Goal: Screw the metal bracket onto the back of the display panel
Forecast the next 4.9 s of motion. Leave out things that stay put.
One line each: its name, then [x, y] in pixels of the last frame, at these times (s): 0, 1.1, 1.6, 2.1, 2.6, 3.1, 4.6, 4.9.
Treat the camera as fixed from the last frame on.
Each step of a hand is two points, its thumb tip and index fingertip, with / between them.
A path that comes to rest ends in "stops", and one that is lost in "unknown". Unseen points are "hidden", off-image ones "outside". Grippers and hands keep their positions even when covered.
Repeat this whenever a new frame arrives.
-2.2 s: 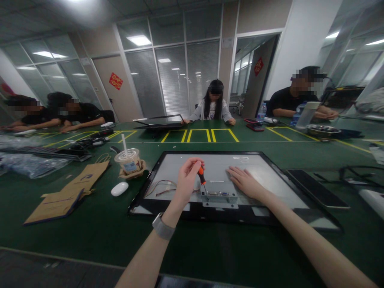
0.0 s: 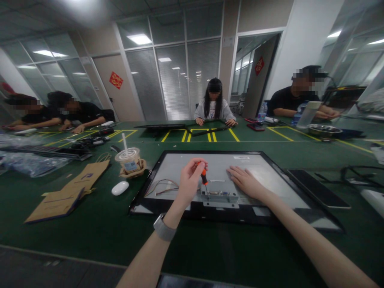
left hand: [205, 163]/[207, 165] [206, 165]/[208, 166] [208, 166]/[210, 167] [212, 170]/[213, 168] [211, 169]/[213, 168] [211, 169]/[212, 167] [211, 169]/[212, 167] [213, 171]/[215, 169]

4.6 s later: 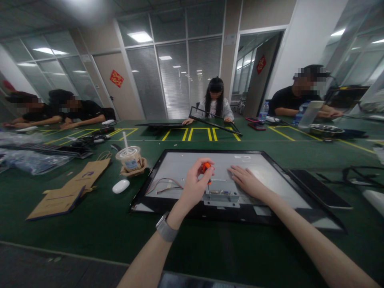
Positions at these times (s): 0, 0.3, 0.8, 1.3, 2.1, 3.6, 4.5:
orange and black screwdriver: [208, 175] [208, 175] [208, 173] [200, 179] [201, 174] stops
left hand: [212, 168]/[214, 166] [214, 170]/[216, 168] [214, 169]/[215, 168] [196, 156]/[195, 176] [196, 155]/[199, 163] [199, 158]/[202, 158] [199, 159]/[202, 158]

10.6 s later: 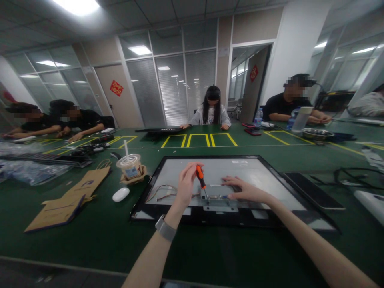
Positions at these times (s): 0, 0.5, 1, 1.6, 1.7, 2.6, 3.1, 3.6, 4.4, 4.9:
left hand: [197, 165]/[202, 167] [201, 168]/[201, 167] [199, 165]/[201, 162] [197, 165]/[201, 163] [198, 165]/[202, 163] [202, 168]/[204, 166] [204, 168]/[205, 172] [203, 168]/[205, 167] [200, 167]/[205, 163] [197, 165]/[204, 165]

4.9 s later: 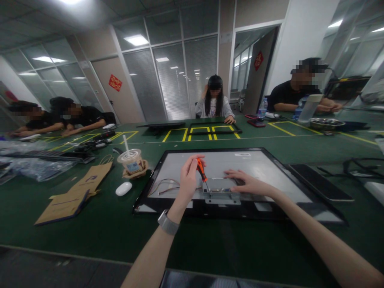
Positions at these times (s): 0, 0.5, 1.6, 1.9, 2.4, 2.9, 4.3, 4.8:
left hand: [197, 159]/[204, 159] [198, 159]/[204, 160] [205, 162]/[208, 160] [200, 161]/[207, 162] [199, 161]/[206, 160] [207, 165]/[206, 161] [205, 162]/[208, 158] [199, 160]/[206, 159]

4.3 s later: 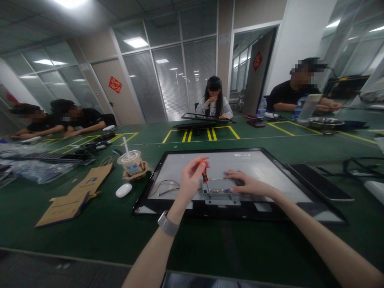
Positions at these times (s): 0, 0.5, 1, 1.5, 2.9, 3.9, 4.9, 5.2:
left hand: [205, 163]/[208, 159] [198, 161]/[206, 159] [205, 164]/[208, 163] [206, 165]/[209, 164] [199, 160]/[206, 162] [200, 162]/[202, 159] [196, 159]/[202, 159] [197, 160]/[203, 159]

